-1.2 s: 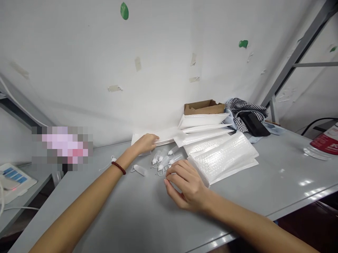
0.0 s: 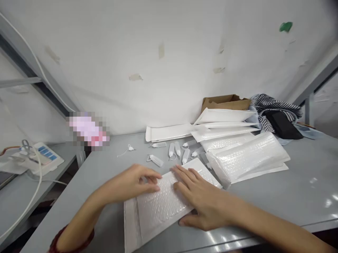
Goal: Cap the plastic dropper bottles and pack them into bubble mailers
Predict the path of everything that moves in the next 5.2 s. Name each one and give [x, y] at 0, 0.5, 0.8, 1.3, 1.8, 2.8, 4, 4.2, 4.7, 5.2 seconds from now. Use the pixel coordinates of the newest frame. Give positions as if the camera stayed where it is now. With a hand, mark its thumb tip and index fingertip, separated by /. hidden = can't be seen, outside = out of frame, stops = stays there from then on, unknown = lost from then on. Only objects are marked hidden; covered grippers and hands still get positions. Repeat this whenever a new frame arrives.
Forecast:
white bubble mailer: [169, 200] [170, 192] [172, 193] [183, 190] [184, 188] [179, 193] [190, 188] [189, 187] [194, 192] [194, 187]
plastic dropper bottle: [156, 160] [156, 160] [156, 160] [156, 160] [139, 166] hidden hidden hidden hidden hidden
plastic dropper bottle: [159, 145] [159, 145] [159, 145] [159, 145] [159, 145] [156, 151] hidden hidden hidden hidden
plastic dropper bottle: [171, 150] [171, 150] [171, 150] [171, 150] [171, 150] [171, 150] [171, 150] [171, 150] [173, 151] [142, 146]
left hand: [159, 190]/[162, 183] [138, 184]/[137, 180] [149, 179]/[143, 180] [149, 162]/[152, 152] [136, 168]/[136, 167] [155, 156]/[155, 157] [159, 182]/[162, 191] [153, 168]/[158, 172] [175, 157]/[179, 156] [148, 147]/[145, 145]
right hand: [181, 226]/[174, 190] [170, 212]/[166, 182] [177, 213]/[167, 175] [187, 199]/[176, 178] [184, 201]/[175, 175] [181, 204]/[172, 176] [182, 199]/[175, 175] [182, 199]/[175, 175] [179, 201]/[175, 175] [179, 200]/[176, 175]

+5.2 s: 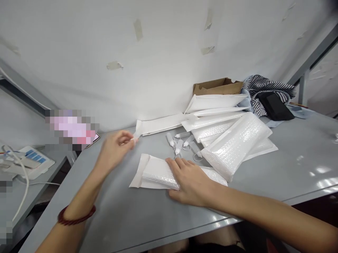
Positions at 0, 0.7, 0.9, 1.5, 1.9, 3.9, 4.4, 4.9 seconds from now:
white bubble mailer: [178, 177] [178, 178] [178, 183] [177, 178] [168, 172] hidden hidden [166, 229]
plastic dropper bottle: [132, 140] hidden hidden hidden hidden [148, 149] [148, 149] [150, 145]
left hand: [137, 141]/[134, 139] [153, 177]/[151, 186] [151, 188]/[144, 197] [144, 169]/[141, 174] [138, 158]/[129, 165] [137, 153]/[135, 141] [152, 164]/[154, 148] [153, 156]/[156, 152]

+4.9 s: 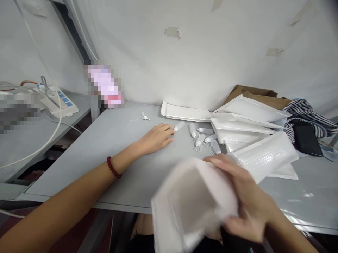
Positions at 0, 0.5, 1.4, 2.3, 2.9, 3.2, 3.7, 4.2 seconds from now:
white bubble mailer: [195, 204] [196, 168] [199, 167] [201, 167] [204, 152] [201, 127] [287, 134] [259, 147]
packed white bubble mailer: [264, 156] [264, 156] [264, 156] [264, 156] [264, 156] [264, 160] [273, 158] [273, 158]
plastic dropper bottle: [178, 127] [159, 129] hidden hidden hidden hidden hidden hidden
left hand: [173, 139]/[175, 136] [147, 121]/[146, 125] [173, 151]/[167, 155] [175, 154]/[175, 151] [173, 143]/[161, 153] [171, 132]/[167, 142] [234, 136]/[234, 145] [216, 127]/[212, 135]
right hand: [210, 204]/[206, 164] [196, 180]/[187, 151] [187, 185]/[177, 168] [199, 178]/[182, 164] [286, 144]/[283, 129] [257, 161]/[246, 143] outside [253, 139]/[253, 137]

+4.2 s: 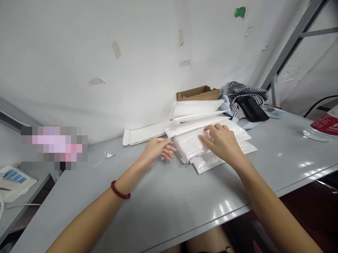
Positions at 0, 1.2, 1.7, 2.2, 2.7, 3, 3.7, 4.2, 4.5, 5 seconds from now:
white bubble mailer: [147, 132] [157, 156] [186, 183] [193, 190] [197, 184] [203, 175] [200, 177] [197, 175] stops
plastic dropper bottle: [166, 152] [166, 152] [166, 152] [166, 152] [166, 152] [166, 152] [165, 150] [153, 183] hidden hidden
plastic dropper bottle: [155, 147] [155, 147] [155, 147] [155, 147] [155, 147] [155, 147] [155, 147] [155, 147] [155, 147] [148, 151]
left hand: [170, 138]/[172, 145] [115, 176]/[125, 172] [151, 213]/[165, 206] unknown
right hand: [202, 135]/[204, 132] [210, 137]/[201, 137] unknown

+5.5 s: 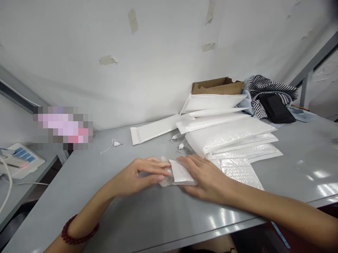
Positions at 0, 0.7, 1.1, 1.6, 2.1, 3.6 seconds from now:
white bubble mailer: [211, 175] [210, 178] [209, 181] [219, 182] [226, 178] [233, 122]
left hand: [166, 178]/[174, 175] [170, 188]/[173, 202] [164, 175]/[162, 175] [166, 188]/[179, 182] [171, 188]/[179, 179] [153, 137]/[155, 132]
right hand: [184, 183]/[178, 164] [185, 189]/[174, 168] [180, 192]/[180, 186] [184, 198]/[176, 184] [187, 187]/[178, 182] [185, 169]/[178, 166]

